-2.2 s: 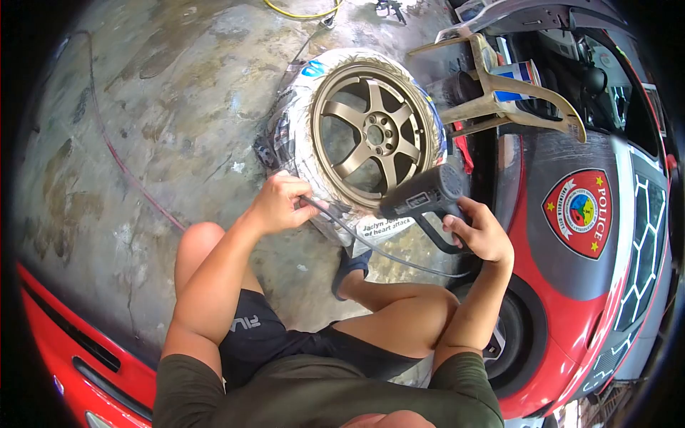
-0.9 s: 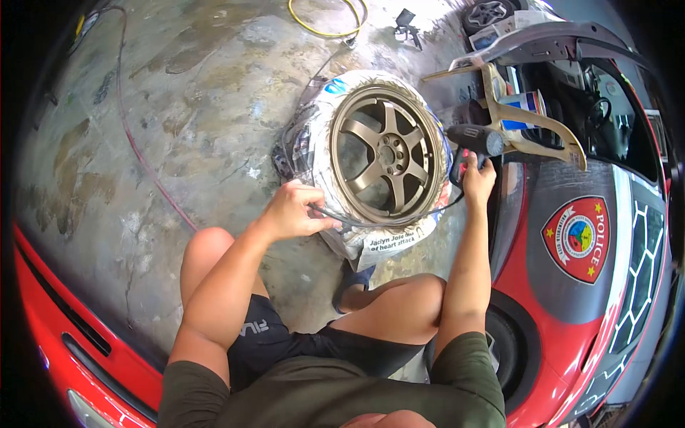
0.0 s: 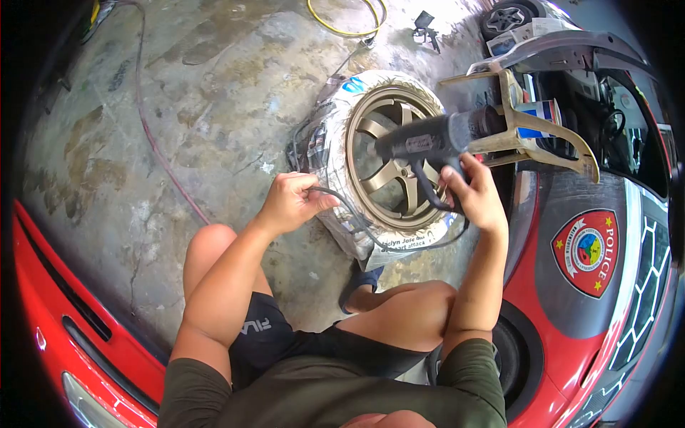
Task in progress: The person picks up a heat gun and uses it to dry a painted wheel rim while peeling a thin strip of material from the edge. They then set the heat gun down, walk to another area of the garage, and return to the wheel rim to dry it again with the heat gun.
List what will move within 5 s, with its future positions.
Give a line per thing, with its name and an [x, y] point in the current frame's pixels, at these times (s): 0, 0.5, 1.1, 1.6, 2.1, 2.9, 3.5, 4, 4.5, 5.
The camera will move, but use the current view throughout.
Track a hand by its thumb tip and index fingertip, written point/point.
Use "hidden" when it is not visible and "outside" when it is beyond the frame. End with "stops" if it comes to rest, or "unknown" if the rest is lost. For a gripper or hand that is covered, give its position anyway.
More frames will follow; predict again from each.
black corded heat gun: [430, 142] [451, 183] [463, 210] [451, 215] [477, 206] [488, 156] [468, 125] [445, 119] [448, 131] [474, 176]
left hand: [339, 206]/[307, 199] [354, 216]/[320, 209] [356, 230]/[330, 216] [352, 226]/[329, 213] [357, 228]/[336, 217] [356, 218]/[333, 211] [342, 198]/[319, 197] [331, 187]/[311, 194] [339, 192]/[317, 194] [342, 224]/[325, 218]
right hand: [442, 170]/[445, 172] [458, 214]/[462, 208] [471, 235]/[480, 228] [460, 242]/[466, 229] [484, 222]/[484, 224] [484, 171]/[494, 170] [464, 142]/[472, 143] [452, 140]/[452, 145] [453, 159]/[459, 159] [481, 214]/[488, 209]

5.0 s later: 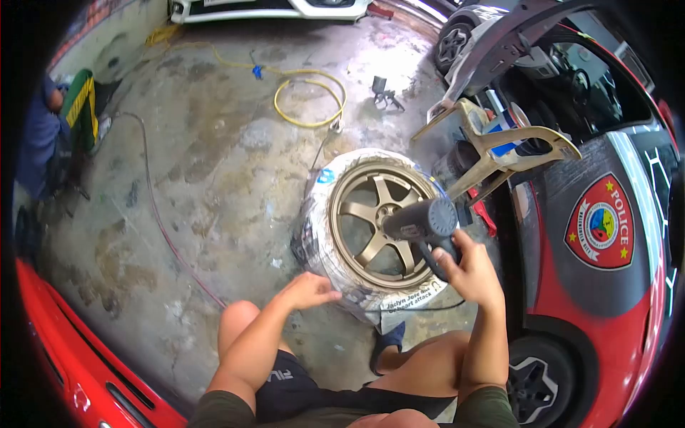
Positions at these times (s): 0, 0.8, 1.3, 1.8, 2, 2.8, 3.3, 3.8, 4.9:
black corded heat gun: [424, 225] [424, 253] [458, 240] [429, 260] [435, 257] [439, 232] [442, 230] [439, 239] [461, 196]
left hand: [340, 297]/[326, 295] [459, 316]/[459, 319] [458, 325]/[453, 333] [342, 322]/[329, 318] [321, 286]/[312, 287] [261, 279]/[244, 293] [319, 326]/[305, 324] [335, 325]/[324, 319] [339, 315]/[319, 318]
right hand: [439, 255]/[448, 248] [425, 285]/[439, 264] [457, 267]/[472, 256] [442, 285]/[450, 277] [443, 282]/[452, 280] [447, 257]/[448, 257] [448, 254]/[442, 260] [440, 259]/[441, 272] [450, 212]/[459, 211]

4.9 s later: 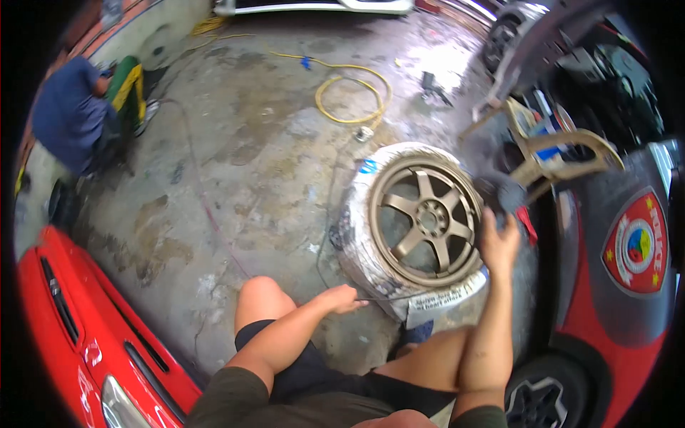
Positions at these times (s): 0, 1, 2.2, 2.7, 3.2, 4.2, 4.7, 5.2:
black corded heat gun: [499, 196] [494, 249] [493, 237] [500, 221] [523, 224] [486, 221] [457, 217] [450, 221]
left hand: [367, 305]/[347, 306] [382, 317]/[356, 313] [371, 316]/[353, 312] [362, 316]/[355, 313] [371, 318]/[364, 315] [368, 319]/[354, 314] [377, 336]/[369, 329] [378, 341]/[369, 334]
right hand: [486, 211]/[497, 212] [492, 275]/[510, 260] [486, 255]/[489, 254] [484, 247]/[492, 240] [497, 248]/[502, 244] [472, 242]/[480, 241] [451, 244]/[459, 240] [448, 244]/[453, 235]

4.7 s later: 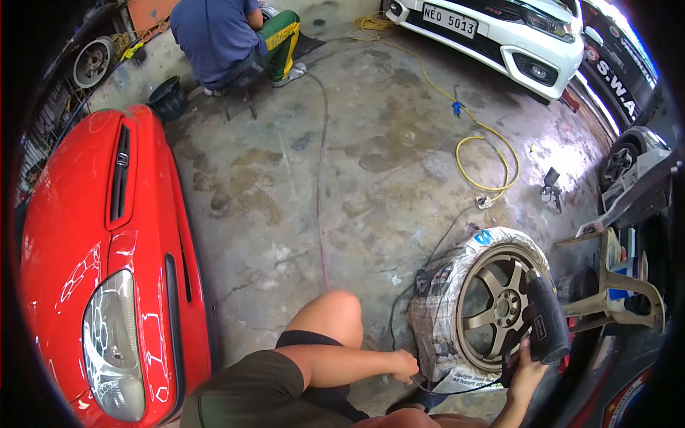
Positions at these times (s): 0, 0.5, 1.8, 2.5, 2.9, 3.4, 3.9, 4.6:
black corded heat gun: [542, 319] [537, 320] [499, 90] [561, 12] hidden hidden [512, 73] [510, 35]
left hand: [408, 385]/[403, 375] [405, 389]/[400, 378] [158, 414]/[154, 407] [309, 33]/[300, 60] [282, 69]/[276, 81] [371, 27]/[360, 36] [390, 8]/[383, 16] outside/[399, 3]
right hand: [527, 339]/[532, 338] [528, 338]/[530, 332] [412, 210]/[452, 215] outside/[556, 14] unknown

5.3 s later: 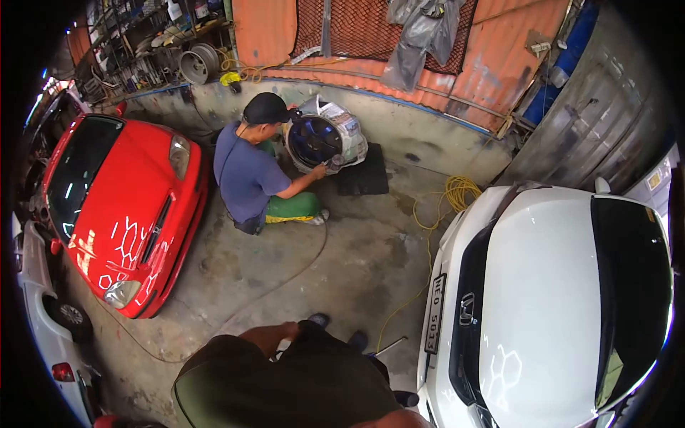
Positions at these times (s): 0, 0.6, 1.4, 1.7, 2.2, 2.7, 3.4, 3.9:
black corded heat gun: [405, 399] [397, 349] hidden hidden [304, 426] [296, 420] outside [272, 419]
left hand: [306, 335]/[295, 335] [295, 368]/[289, 367] [287, 413]/[285, 412] [306, 418]/[301, 417] outside outside/[311, 426] outside outside/[285, 425]
right hand: [389, 389]/[388, 394] [389, 359]/[395, 359] [390, 375]/[394, 372] [404, 368]/[405, 363] [404, 336]/[393, 333] [341, 361]/[331, 363] [325, 396]/[310, 397] [352, 372]/[325, 374]

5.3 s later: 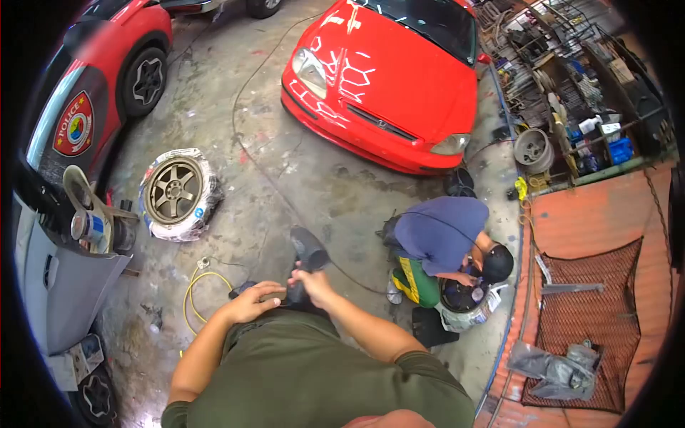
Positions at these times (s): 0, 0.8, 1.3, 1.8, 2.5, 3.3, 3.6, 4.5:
black corded heat gun: [308, 255] [300, 144] [247, 160] [198, 149] [244, 254] [237, 258] [234, 259] [233, 262]
left hand: [279, 303]/[283, 283] [221, 257]/[220, 261] [200, 270]/[204, 276] [337, 222]/[339, 226] [356, 233]/[356, 227] [350, 255]/[345, 257] [410, 194]/[380, 213] [417, 198]/[383, 218]
right hand: [294, 272]/[296, 264] [297, 159]/[308, 154] [258, 164]/[257, 156] [218, 165]/[211, 161] [249, 236]/[243, 241] [253, 246]/[247, 251] [254, 246]/[247, 250] [258, 254]/[249, 257]

